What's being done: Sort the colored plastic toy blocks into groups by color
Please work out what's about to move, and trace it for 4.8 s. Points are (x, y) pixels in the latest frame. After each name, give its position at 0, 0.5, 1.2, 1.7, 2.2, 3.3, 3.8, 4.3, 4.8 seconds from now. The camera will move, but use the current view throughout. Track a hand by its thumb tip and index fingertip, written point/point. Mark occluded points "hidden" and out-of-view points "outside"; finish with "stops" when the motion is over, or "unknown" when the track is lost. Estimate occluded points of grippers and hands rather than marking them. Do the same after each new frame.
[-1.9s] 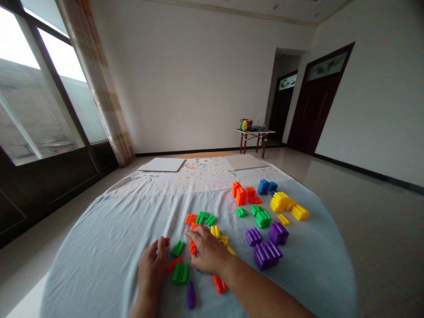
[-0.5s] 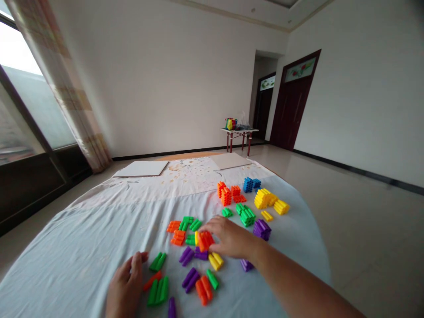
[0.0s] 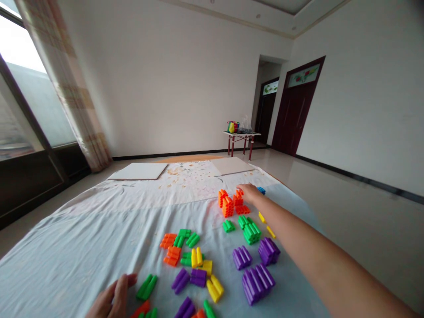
orange ridged block: (168, 240) (168, 240) (168, 242) (168, 263) (188, 258) (236, 192) (238, 192) (239, 196) (239, 196)
green ridged block: (179, 241) (179, 241) hidden hidden (181, 262) (185, 262) stops
right hand: (243, 194)/(235, 189) (243, 194)/(234, 189) (171, 250)/(167, 240) (166, 279)/(162, 258) (183, 265)/(187, 250) (243, 196)/(233, 189) (243, 193)/(235, 189) (242, 188)/(233, 184) (180, 240)/(175, 228)

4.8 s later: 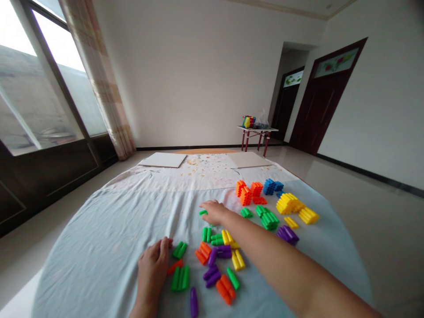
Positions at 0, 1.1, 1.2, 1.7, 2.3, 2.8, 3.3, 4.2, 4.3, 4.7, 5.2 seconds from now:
green three-tube block: (180, 278) (200, 259) (202, 257) (208, 268) (247, 208) stops
green ridged block: (207, 234) (207, 234) (207, 234) (207, 234) (207, 234) (207, 234) (207, 234) (206, 244) (210, 242) (209, 247) (207, 249)
green two-tube block: (179, 250) (188, 245) stops
green two-tube block: (203, 213) (192, 228) stops
orange single-tube block: (175, 267) (185, 258) (189, 259) stops
left hand: (168, 239)/(172, 245) (166, 240)/(170, 242) (166, 239)/(169, 242) (164, 240)/(169, 243) (165, 238)/(168, 241) (165, 238)/(168, 241) (165, 239)/(170, 240) (193, 252)/(193, 243) (191, 249)/(192, 240) (173, 241)/(175, 239) (172, 240)/(173, 241)
right hand: (203, 218)/(198, 208) (192, 272)/(188, 263) (197, 269)/(195, 259) (209, 276)/(201, 266) (250, 209)/(242, 201) (253, 211)/(243, 207) (217, 235)/(204, 232) (205, 250)/(199, 237) (207, 249)/(204, 236) (214, 254)/(209, 248) (212, 249)/(211, 250)

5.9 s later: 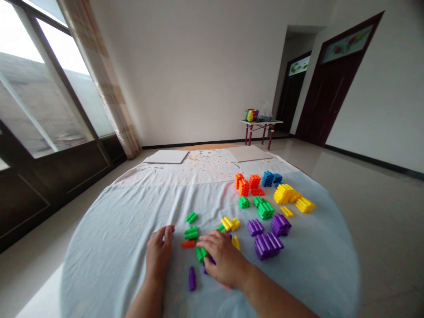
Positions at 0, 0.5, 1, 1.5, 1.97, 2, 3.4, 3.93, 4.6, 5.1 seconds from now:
orange ridged block: (211, 242) (211, 242) (211, 242) (211, 242) (211, 242) (211, 242) (200, 256) (192, 246) (186, 241) (193, 239)
green ridged block: (201, 254) (203, 254) (235, 217) (267, 192) (259, 198) stops
green long block: (221, 229) (221, 229) (221, 229) (221, 229) (221, 229) (221, 229) (207, 241) (202, 233) (199, 225) (207, 218)
purple single-tube block: (192, 278) (192, 278) (192, 278) (192, 278) (192, 278) (192, 278) (192, 278) (192, 278) (201, 234) hidden
orange two-tube block: (225, 277) (225, 277) (225, 277) (225, 277) (225, 277) (225, 277) (225, 277) hidden hidden (219, 244)
purple two-tube block: (211, 264) (211, 264) (211, 264) (211, 264) (211, 264) (211, 264) (211, 268) (203, 252) hidden hidden
purple two-tube block: (227, 241) (227, 241) (227, 241) (227, 241) (227, 241) (227, 241) (217, 248) hidden hidden (214, 225)
yellow two-tube block: (227, 223) (227, 223) (227, 223) (227, 223) (227, 223) (227, 223) (201, 237) (197, 229) (200, 222) (200, 222)
yellow two-tube block: (235, 224) (235, 224) (235, 224) (235, 224) (235, 224) (235, 224) hidden (211, 219) (212, 214) (212, 210)
right hand: (205, 262)/(196, 248) (207, 266)/(196, 242) (240, 228)/(228, 207) (270, 194)/(261, 191) (268, 201)/(261, 202) (268, 201)/(261, 202) (212, 256)/(205, 231) (197, 268)/(203, 225) (194, 237)/(201, 216) (183, 236)/(177, 229)

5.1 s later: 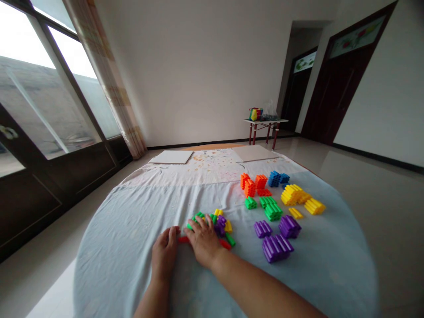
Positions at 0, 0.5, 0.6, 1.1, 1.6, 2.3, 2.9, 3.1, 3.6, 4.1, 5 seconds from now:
orange ridged block: (200, 238) (207, 236) (207, 236) (203, 262) (200, 262) (249, 174) (251, 178) (251, 177) (256, 178) (260, 178) (260, 178)
green two-tube block: (195, 230) (195, 230) (195, 230) (195, 230) (195, 230) (195, 230) (195, 230) (195, 230) (195, 230) (194, 233) (211, 245)
left hand: (176, 228)/(180, 229) (175, 227)/(179, 229) (174, 227)/(179, 229) (164, 227)/(171, 228) (164, 226)/(169, 225) (170, 226)/(174, 228) stops
right hand: (190, 236)/(183, 229) (204, 242)/(201, 233) (204, 241)/(201, 234) (210, 263)/(193, 258) (198, 275)/(195, 255) (255, 178)/(246, 169) (256, 183)/(245, 174) (255, 181)/(245, 173) (246, 171)/(238, 166) (188, 240)/(181, 233) (216, 244)/(203, 240)

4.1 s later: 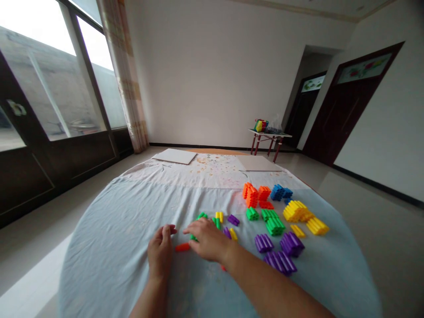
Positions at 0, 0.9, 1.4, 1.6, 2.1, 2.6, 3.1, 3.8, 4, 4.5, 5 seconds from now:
green two-tube block: (193, 237) (210, 252) (208, 255) (202, 266) (206, 275) (267, 209) stops
green long block: (217, 223) (217, 223) (217, 223) (217, 223) (217, 223) (217, 223) (217, 223) (217, 223) (219, 227) (212, 228) (213, 236)
yellow two-tube block: (219, 216) (219, 216) (219, 216) (219, 216) (219, 216) (219, 216) (219, 216) (219, 216) (219, 216) (207, 220) (200, 231)
left hand: (169, 225)/(174, 228) (169, 225)/(175, 228) (168, 226)/(173, 227) (169, 226)/(173, 227) (168, 226)/(171, 228) (169, 225)/(172, 226) (168, 225)/(172, 228) (170, 225)/(173, 227) (169, 225)/(174, 228) (169, 225)/(174, 229) (204, 238)/(204, 222)
right hand: (188, 243)/(181, 235) (216, 252)/(202, 245) (209, 266)/(201, 246) (206, 282)/(196, 258) (205, 291)/(199, 269) (271, 216)/(261, 198) (274, 214)/(259, 202) (250, 213)/(241, 207) (229, 236)/(220, 229) (215, 235)/(211, 223) (217, 241)/(207, 227)

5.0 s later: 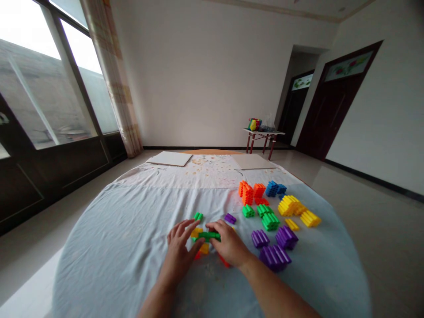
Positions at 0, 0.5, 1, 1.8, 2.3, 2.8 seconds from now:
green long block: (210, 236) (225, 225) hidden hidden hidden (281, 204)
green two-tube block: hidden hidden (205, 246) (212, 233) stops
orange single-tube block: (197, 255) (197, 255) (197, 255) (189, 285) (205, 241) (201, 238)
yellow two-tube block: (197, 232) (190, 238) (198, 256) (197, 245) stops
left hand: (201, 239)/(201, 223) (201, 238)/(198, 232) (197, 248)/(196, 241) (192, 276)/(192, 254) (207, 232)/(206, 227) (175, 228)/(175, 229)
right hand: (214, 241)/(204, 228) (224, 228)/(219, 218) (205, 249)/(203, 243) (230, 214)/(225, 213) (262, 203)/(256, 200) (277, 206)/(273, 195)

